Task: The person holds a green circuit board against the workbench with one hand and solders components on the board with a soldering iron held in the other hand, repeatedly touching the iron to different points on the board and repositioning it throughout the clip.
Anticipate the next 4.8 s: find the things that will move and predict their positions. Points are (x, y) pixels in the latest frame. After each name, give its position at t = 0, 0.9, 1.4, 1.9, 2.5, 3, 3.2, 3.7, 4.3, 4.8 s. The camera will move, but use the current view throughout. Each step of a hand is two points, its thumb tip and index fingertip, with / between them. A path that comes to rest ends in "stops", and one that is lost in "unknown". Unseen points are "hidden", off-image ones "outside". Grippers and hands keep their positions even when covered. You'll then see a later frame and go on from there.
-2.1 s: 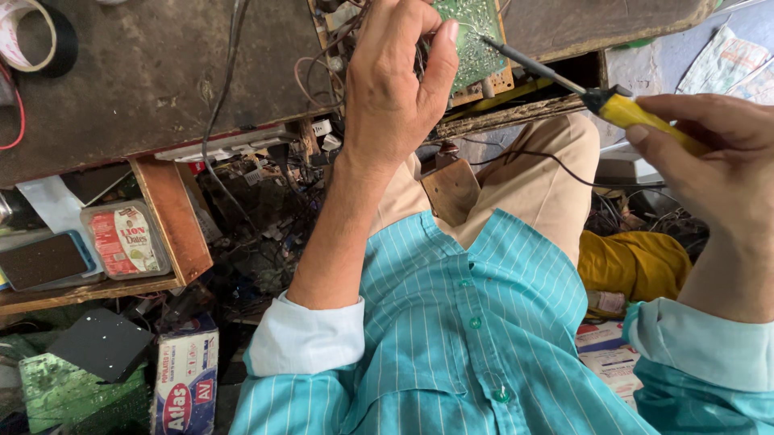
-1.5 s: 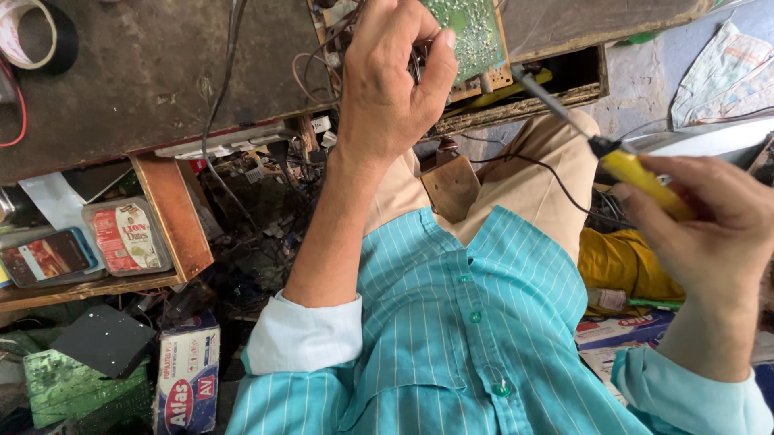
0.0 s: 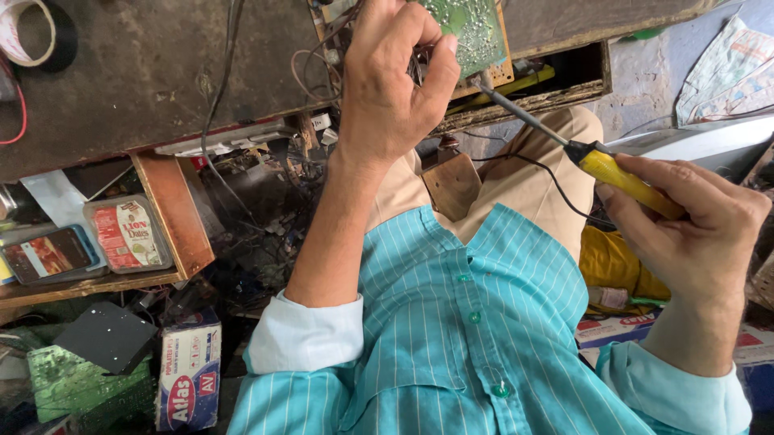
yellow-handled soldering iron: (588, 157) (677, 54) (678, 69) (683, 22) (673, 18) (673, 6) outside outside outside outside
coil of solder wire: (418, 63) (416, 54) (420, 56) (428, 60) (431, 61) stops
left hand: (448, 39)/(428, 49) (444, 23)/(429, 32) (447, 22)/(432, 36) (460, 26)/(441, 37) (463, 24)/(445, 35) (464, 29)/(442, 41) (464, 31)/(444, 41) (460, 27)/(442, 35) (467, 24)/(447, 38) (468, 27)/(446, 39)
right hand: (610, 183)/(626, 156) (707, 96)/(733, 69) (708, 125)/(736, 89) (719, 49)/(731, 6) (716, 29)/outside (699, 5)/outside outside (696, 6)/outside (683, 12)/outside (680, 23)/outside

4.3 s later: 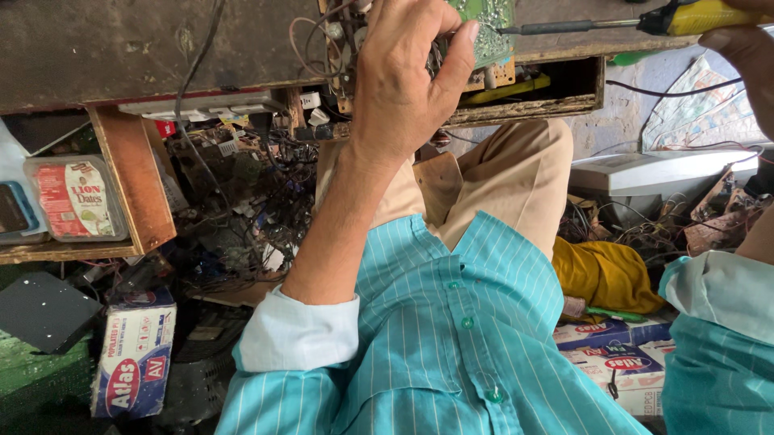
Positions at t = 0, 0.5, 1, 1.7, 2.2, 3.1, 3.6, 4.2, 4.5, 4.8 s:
yellow-handled soldering iron: (670, 21) (666, 22) (668, 20) (649, 127) (588, 154) (582, 146) (584, 146) (597, 143) (585, 145) (587, 144)
right hand: (669, 42)/(675, 8) (665, 52)/(674, 14) (661, 56)/(674, 15) (650, 175)/(680, 149) (600, 189)/(625, 161) (594, 180)/(620, 153) (594, 180)/(620, 151) (605, 175)/(632, 151) (600, 179)/(625, 154) (598, 178)/(626, 152)

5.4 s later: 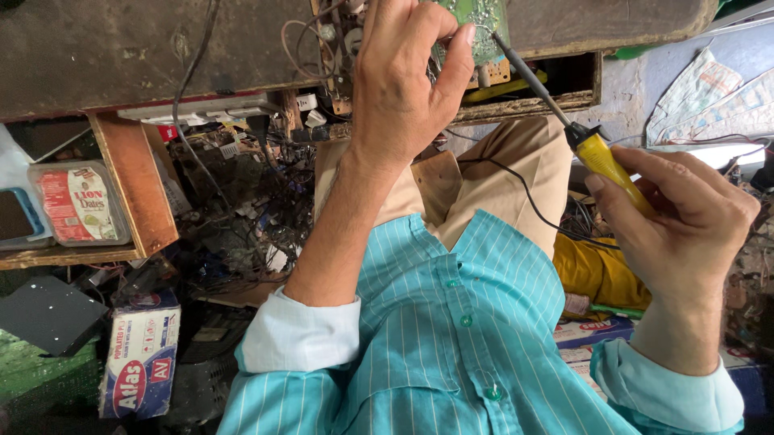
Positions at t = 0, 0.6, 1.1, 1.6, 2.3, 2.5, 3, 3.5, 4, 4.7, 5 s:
yellow-handled soldering iron: (584, 141) (580, 141) (578, 139) (682, 54) (614, 135) (608, 134) (603, 130) (602, 129) (614, 128) (644, 114) (627, 36)
coil of solder wire: (434, 62) (429, 58) (428, 59) (426, 61) (429, 65) (432, 66) (434, 66) (438, 66) (432, 61) (428, 68) (417, 88)
left hand: (469, 29)/(446, 37) (460, 27)/(443, 28) (457, 27)/(441, 31) (460, 33)/(436, 43) (462, 33)/(439, 42) (465, 34)/(442, 43) (467, 35)/(444, 44) (471, 36)/(448, 45) (465, 29)/(443, 37) (461, 39)/(440, 49) (460, 76)/(443, 69)
right hand: (597, 174)/(624, 144) (591, 175)/(619, 146) (588, 171)/(610, 144) (683, 91)/(712, 67) (625, 169)/(654, 144) (620, 168)/(647, 140) (615, 165)/(641, 133) (614, 162)/(640, 131) (622, 164)/(649, 136) (638, 152)/(666, 121) (529, 105)/(588, 78)

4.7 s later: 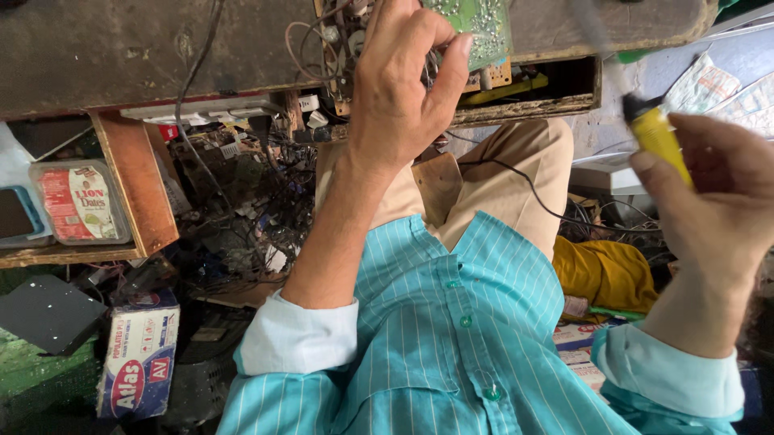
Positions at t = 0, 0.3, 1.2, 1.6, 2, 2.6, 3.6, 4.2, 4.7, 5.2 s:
yellow-handled soldering iron: (643, 117) (627, 40) (601, 2) outside (644, 7) (695, 130) outside (573, 2) (566, 9) (629, 76)
coil of solder wire: (431, 70) (419, 90) (430, 91) (420, 88) (418, 82) (412, 77) (403, 70) (407, 71) (412, 73) (407, 55)
left hand: (463, 42)/(442, 52) (462, 79)/(445, 72) (467, 97)/(449, 75) (462, 89)/(442, 72) (447, 50)/(431, 50) (430, 28)/outside (444, 80)/(434, 61) (451, 67)/(427, 59) (456, 63)/(430, 59) (448, 33)/(428, 33)
right hand: (637, 155)/(665, 125) (530, 108)/(588, 81) (509, 75)/(558, 48) (516, 70)/(566, 39) (554, 68)/(590, 58) (642, 160)/(684, 150) (497, 58)/(545, 38) (488, 72)/(539, 45) (487, 76)/(534, 49) (593, 114)/(608, 99)

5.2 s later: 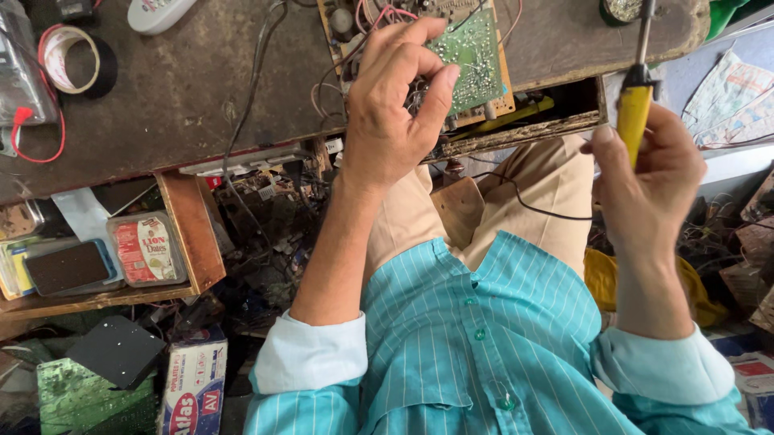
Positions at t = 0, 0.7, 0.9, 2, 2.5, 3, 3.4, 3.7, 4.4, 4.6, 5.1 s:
yellow-handled soldering iron: (636, 88) (651, 114) (654, 127) (636, 102) (630, 102) (634, 100) (635, 102) (630, 104) (593, 28) (572, 26) (665, 26)
coil of solder wire: (417, 94) (415, 75) (417, 80) (420, 82) (424, 81) (425, 80) (425, 80) (425, 80) (422, 81) stops
left hand: (452, 72)/(435, 74) (446, 43)/(434, 42) (449, 56)/(441, 32) (457, 59)/(441, 63) (460, 57)/(442, 64) (463, 56)/(447, 66) (463, 57)/(447, 66) (464, 58)/(447, 68) (463, 60)/(445, 64) (463, 60)/(447, 61) (451, 54)/(435, 63)
right hand: (605, 128)/(618, 112) (628, 152)/(666, 128) (644, 159)/(675, 132) (661, 148)/(682, 121) (659, 150)/(680, 117) (662, 149)/(681, 120) (661, 151)/(682, 121) (657, 152)/(677, 122) (511, 83)/(564, 35) (500, 77)/(547, 38) (640, 88)/(682, 45)

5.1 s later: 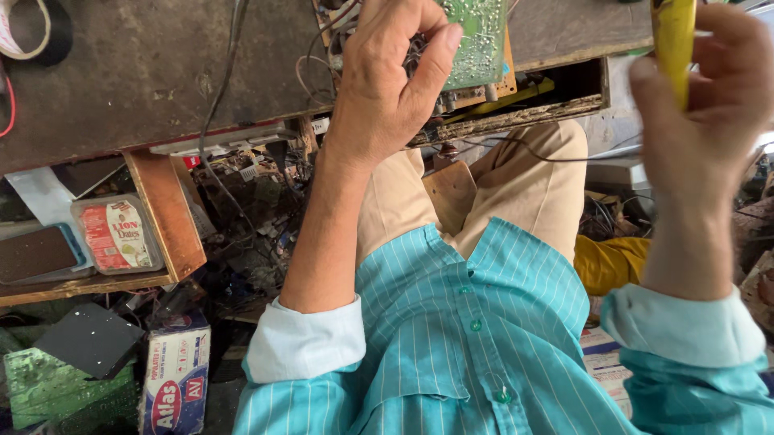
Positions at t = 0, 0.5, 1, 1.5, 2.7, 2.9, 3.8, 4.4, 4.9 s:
yellow-handled soldering iron: (674, 6) (698, 81) (638, 87) (636, 85) (632, 86) (664, 76) (635, 85) (634, 82) (676, 63)
right hand: (643, 72)/(689, 27) (719, 131)/(736, 105) (670, 135)/(687, 108) (671, 134)/(686, 107) (665, 134)/(681, 106) (686, 126)/(710, 98) (671, 132)/(688, 106) (672, 127)/(686, 103) (706, 120)/(723, 90)

